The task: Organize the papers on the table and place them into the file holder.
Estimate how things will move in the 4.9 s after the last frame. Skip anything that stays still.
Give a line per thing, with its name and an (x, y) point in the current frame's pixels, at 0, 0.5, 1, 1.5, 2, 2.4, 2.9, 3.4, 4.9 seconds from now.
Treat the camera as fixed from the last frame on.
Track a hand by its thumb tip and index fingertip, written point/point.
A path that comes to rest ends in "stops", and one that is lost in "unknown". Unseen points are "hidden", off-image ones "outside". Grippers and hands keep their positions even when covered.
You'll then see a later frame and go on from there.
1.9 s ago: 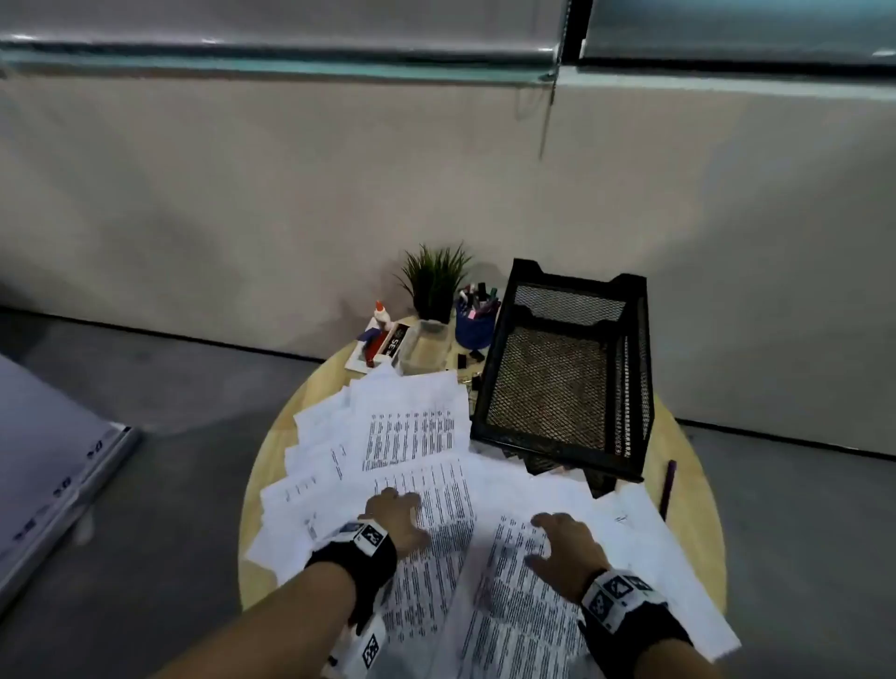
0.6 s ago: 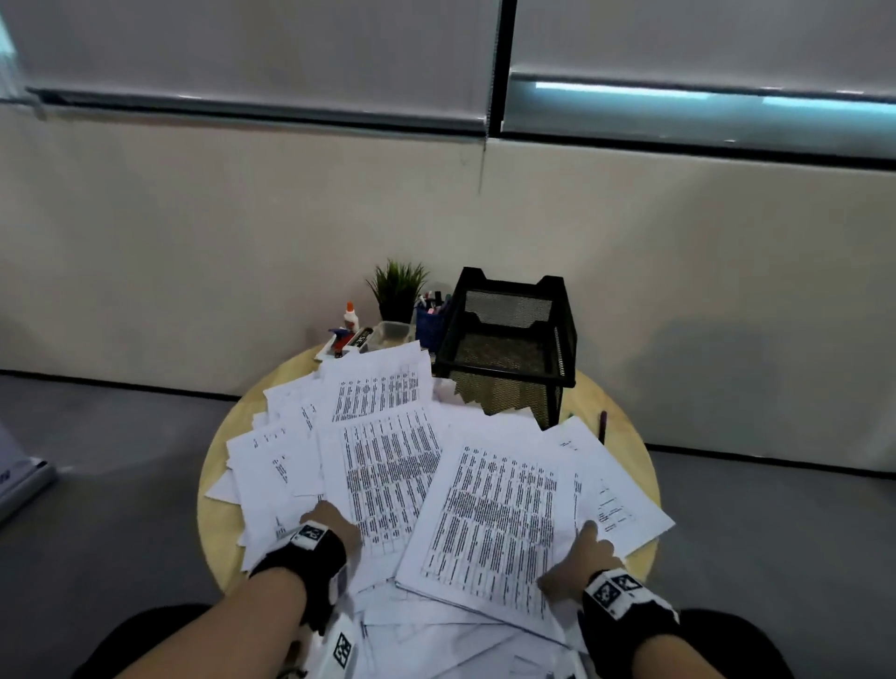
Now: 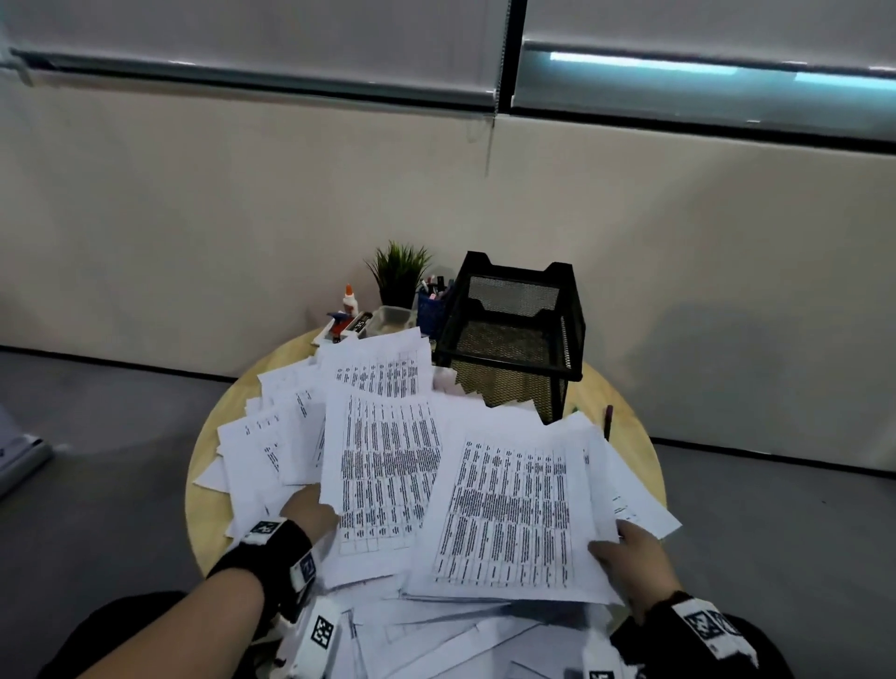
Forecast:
stack of printed papers: (510, 512) (569, 473) (546, 467) (470, 527) (462, 523) (474, 524) (475, 525) (498, 515) (537, 498)
left hand: (332, 515)/(329, 499) (334, 514)/(335, 508) (355, 527)/(359, 515) (389, 539)/(375, 514) (375, 531)/(365, 511) (401, 521)/(390, 504) (409, 516)/(410, 509) (385, 497)/(385, 487) (381, 476)/(398, 425)
right hand: (595, 553)/(586, 539) (661, 516)/(654, 503) (632, 523)/(624, 506) (555, 557)/(552, 551) (567, 569)/(574, 537) (568, 520)/(565, 514) (542, 570)/(540, 541) (564, 566)/(555, 548) (593, 552)/(591, 539)

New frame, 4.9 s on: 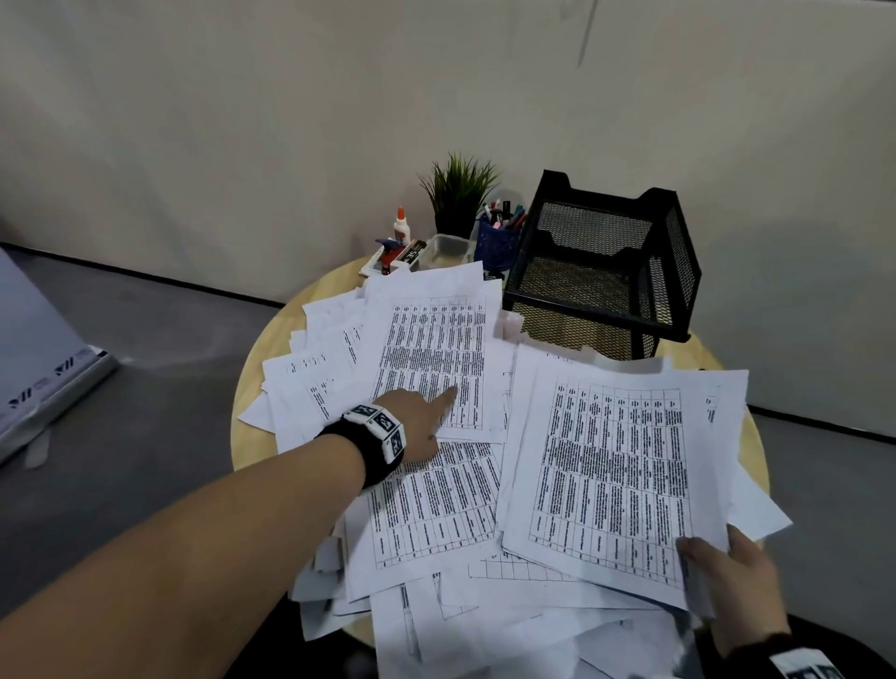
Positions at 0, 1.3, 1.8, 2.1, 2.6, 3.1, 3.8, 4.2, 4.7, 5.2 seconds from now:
stack of printed papers: (613, 473) (599, 470) (598, 472) (595, 471) (595, 467) (595, 466) (581, 507) (567, 488) (575, 495) (569, 490)
left hand: (436, 432)/(457, 376) (452, 431)/(456, 404) (439, 432)/(443, 421) (448, 427)/(454, 405) (483, 425)/(481, 386) (482, 425)/(494, 398) (547, 502)/(559, 461) (600, 622)/(626, 592) (490, 477)/(451, 429) (482, 477)/(460, 495)
right hand: (679, 543)/(678, 528) (663, 536)/(662, 520) (661, 540)/(663, 528) (663, 543)/(664, 537) (665, 540)/(660, 523) (663, 538)/(659, 521) (638, 558)/(639, 559) (628, 525)/(615, 525) (627, 547)/(629, 527) (642, 565)/(627, 531)

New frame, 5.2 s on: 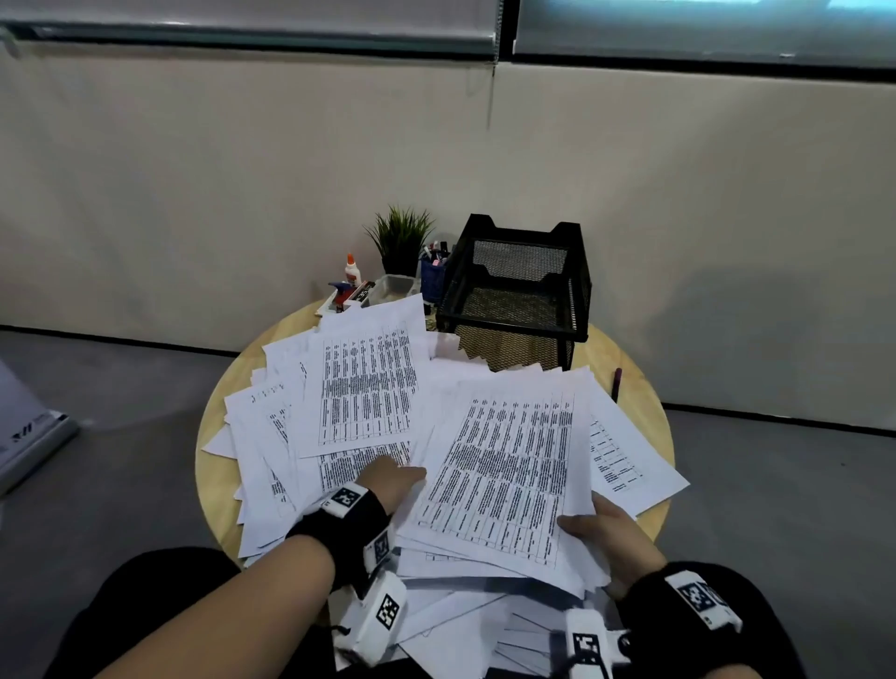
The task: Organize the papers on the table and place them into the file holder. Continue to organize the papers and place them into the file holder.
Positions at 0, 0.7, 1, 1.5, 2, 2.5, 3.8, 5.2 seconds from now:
stack of printed papers: (497, 473) (515, 360) (488, 399) (482, 401) (484, 396) (493, 386) (507, 282) (500, 285)
left hand: (423, 472)/(403, 487) (451, 381)/(436, 354) (441, 367)/(426, 355) (442, 356)/(427, 338) (448, 387)/(433, 373) (453, 441)/(416, 429) (446, 309)/(447, 298) (395, 499)/(388, 466)
right hand: (562, 529)/(551, 504) (544, 404)/(555, 417) (537, 403)/(540, 383) (540, 376)/(544, 356) (519, 395)/(525, 378) (512, 459)/(518, 450) (570, 324)/(564, 307) (467, 506)/(480, 474)

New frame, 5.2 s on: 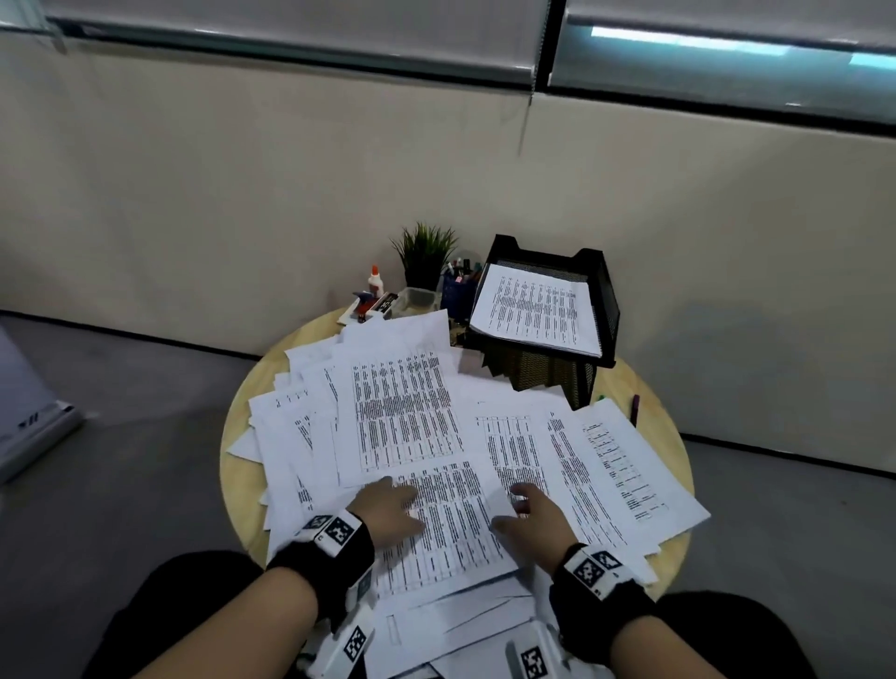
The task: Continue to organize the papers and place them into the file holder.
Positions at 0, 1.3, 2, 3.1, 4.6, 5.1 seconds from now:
stack of printed papers: (437, 525) (446, 543) (505, 531) (602, 430) (430, 465) (480, 476)
left hand: (424, 514)/(414, 480) (381, 467)/(362, 457) (393, 464)/(355, 450) (396, 473)/(369, 435) (357, 475)/(359, 476) (357, 477)/(364, 478)
right hand: (495, 525)/(506, 494) (517, 533)/(519, 531) (579, 531)/(569, 528) (666, 478)/(670, 477) (482, 504)/(491, 494) (542, 512)/(539, 510)

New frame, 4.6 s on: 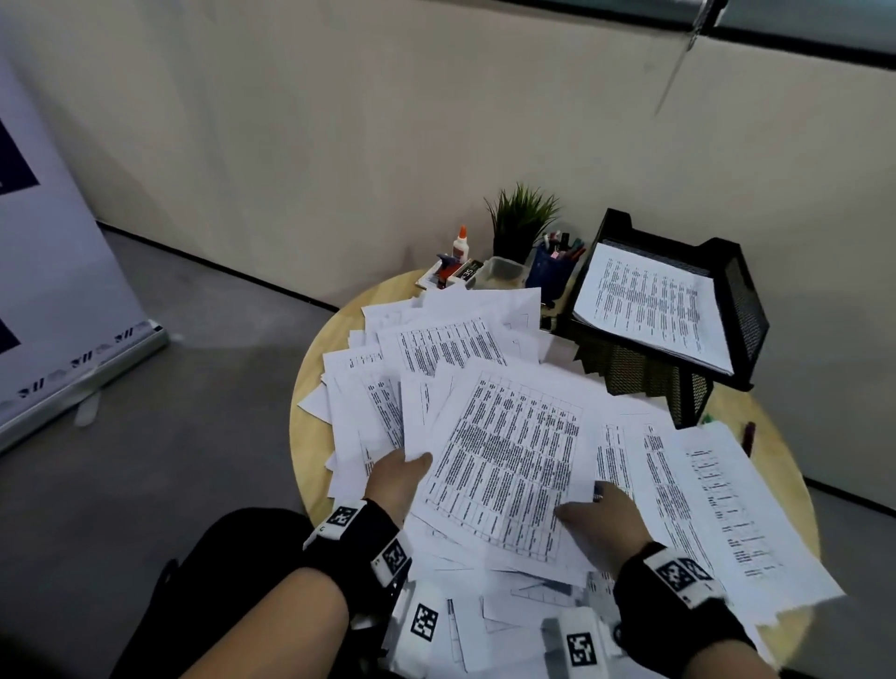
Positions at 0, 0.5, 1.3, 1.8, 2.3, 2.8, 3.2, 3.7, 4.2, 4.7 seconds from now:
stack of printed papers: (507, 462) (560, 485) (603, 489) (618, 497) (629, 516) (620, 528) (590, 510) (566, 509) (483, 459) (483, 464)
left hand: (428, 457)/(427, 457) (428, 459)/(436, 463) (445, 410)/(399, 405) (423, 397)/(420, 399) (462, 499)/(451, 484) (500, 469)/(483, 476) (507, 484)/(490, 475) (505, 515)/(477, 506) (421, 475)/(403, 467) (413, 482)/(401, 471)
right hand: (560, 517)/(571, 508) (630, 543)/(628, 540) (673, 556)/(670, 550) (680, 571)/(673, 551) (691, 593)/(692, 583) (687, 603)/(689, 587) (651, 567)/(649, 553) (621, 593)/(610, 577) (660, 565)/(729, 542) (830, 562)/(822, 568)

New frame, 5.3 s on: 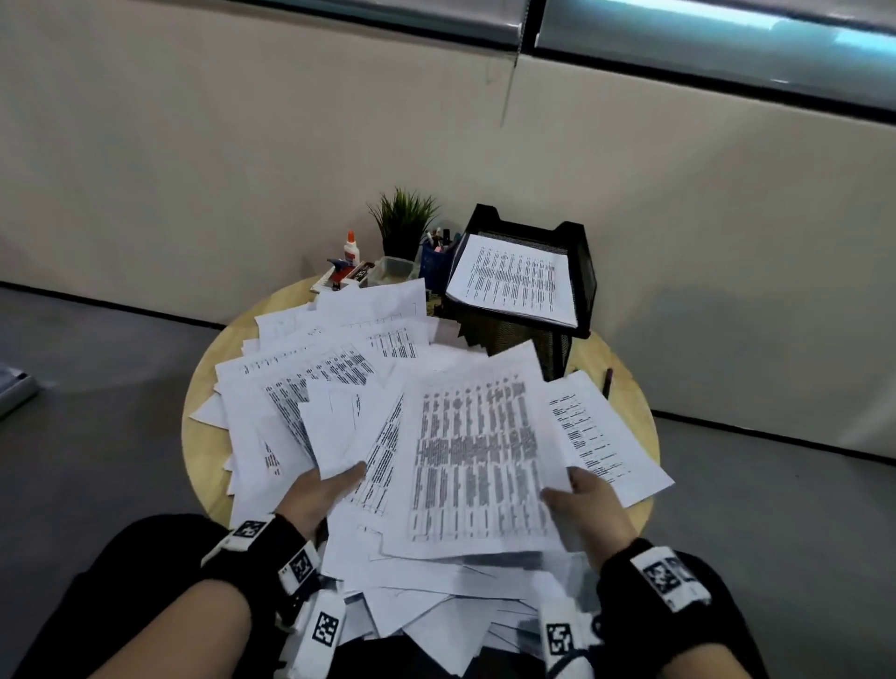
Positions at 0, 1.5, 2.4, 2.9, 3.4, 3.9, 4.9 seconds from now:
stack of printed papers: (455, 459) (380, 450) (389, 468) (419, 473) (389, 455) (453, 418) (486, 357)
left hand: (365, 467)/(369, 466) (309, 471)/(299, 455) (351, 498)/(346, 491) (374, 479)/(366, 476) (340, 484)/(341, 471) (395, 476)/(390, 427) (450, 300)/(439, 284)
right hand: (544, 499)/(546, 500) (726, 443)/(714, 442) (606, 478)/(596, 474) (518, 543)/(522, 531) (540, 511)/(583, 491) (508, 468)/(498, 446) (544, 344)/(545, 321)

